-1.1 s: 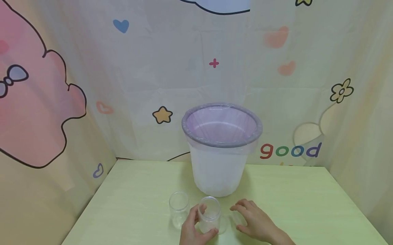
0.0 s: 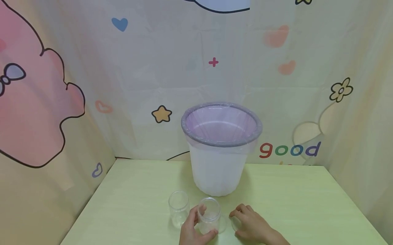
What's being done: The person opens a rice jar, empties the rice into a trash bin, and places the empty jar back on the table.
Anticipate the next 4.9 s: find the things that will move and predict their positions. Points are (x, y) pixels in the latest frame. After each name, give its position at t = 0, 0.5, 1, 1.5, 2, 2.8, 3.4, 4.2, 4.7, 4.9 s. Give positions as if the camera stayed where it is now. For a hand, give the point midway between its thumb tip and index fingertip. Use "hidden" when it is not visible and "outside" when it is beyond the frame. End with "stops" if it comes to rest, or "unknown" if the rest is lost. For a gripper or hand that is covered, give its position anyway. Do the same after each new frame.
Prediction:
clear plastic rice jar: (209, 216) (208, 215) (208, 215) (207, 215) (206, 215) (203, 210) (200, 205) (199, 199) stops
left hand: (212, 211) (211, 211) (211, 210) (210, 211) (209, 210) (207, 207) (203, 202) (202, 196) stops
right hand: (232, 217) (231, 218) (231, 217) (231, 214) (229, 209) (224, 197) (219, 186) (227, 154) (234, 135) (235, 129)

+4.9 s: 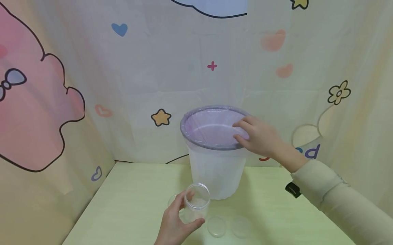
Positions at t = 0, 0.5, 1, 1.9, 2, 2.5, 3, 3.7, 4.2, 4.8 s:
clear plastic rice jar: (196, 202) (196, 203) (196, 203) (194, 202) (194, 202) (191, 199) (185, 194) (176, 187) (166, 180) (159, 167)
left hand: (199, 200) (199, 201) (199, 201) (197, 200) (197, 200) (193, 198) (188, 194) (180, 188) (170, 179) (164, 168)
right hand: (234, 132) (236, 121) (239, 113) (253, 119) (254, 120) (252, 124) (252, 126) (251, 127) stops

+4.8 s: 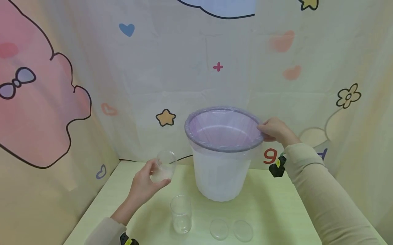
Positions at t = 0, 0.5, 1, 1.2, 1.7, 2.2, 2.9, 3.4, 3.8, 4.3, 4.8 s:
clear plastic rice jar: (163, 167) (160, 157) (159, 148) (160, 142) (160, 130) (163, 120) (173, 113) (182, 108) (186, 108) (189, 107) (191, 108)
left hand: (168, 168) (165, 159) (163, 149) (164, 144) (163, 133) (165, 123) (174, 117) (180, 112) (183, 111) (187, 109) (188, 110)

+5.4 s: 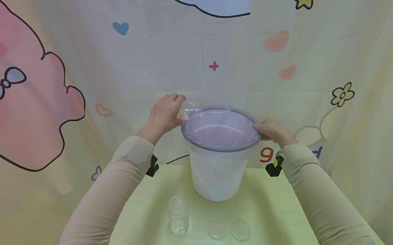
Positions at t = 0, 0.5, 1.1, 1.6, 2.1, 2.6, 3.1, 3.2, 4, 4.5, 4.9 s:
clear plastic rice jar: (188, 110) (189, 111) (190, 112) (190, 114) (190, 114) (191, 115) stops

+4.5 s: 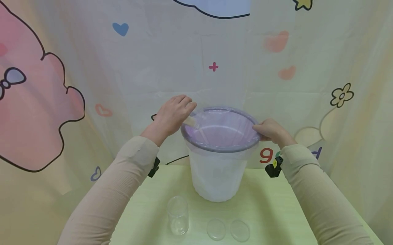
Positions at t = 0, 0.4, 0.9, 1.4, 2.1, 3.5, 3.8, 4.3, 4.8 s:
clear plastic rice jar: (192, 116) (193, 116) (195, 116) (196, 117) (197, 117) (199, 118) (199, 117) (201, 119) (201, 116)
left hand: (189, 111) (190, 111) (191, 112) (192, 112) (194, 116) (198, 114) (200, 116) (204, 117) (206, 115)

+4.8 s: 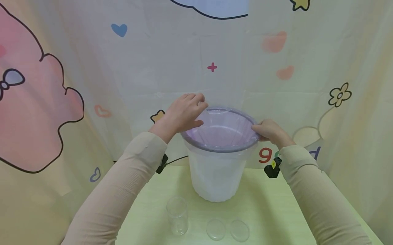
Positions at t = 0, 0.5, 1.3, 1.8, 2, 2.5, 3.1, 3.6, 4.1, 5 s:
left hand: (205, 115) (208, 113) (206, 110) (206, 110) (205, 110) (202, 109) (203, 110) (204, 113) (203, 115) (191, 117)
right hand: (250, 131) (250, 131) (251, 131) (250, 131) (250, 131) (250, 131) (250, 131) (250, 131) (250, 129) (255, 123)

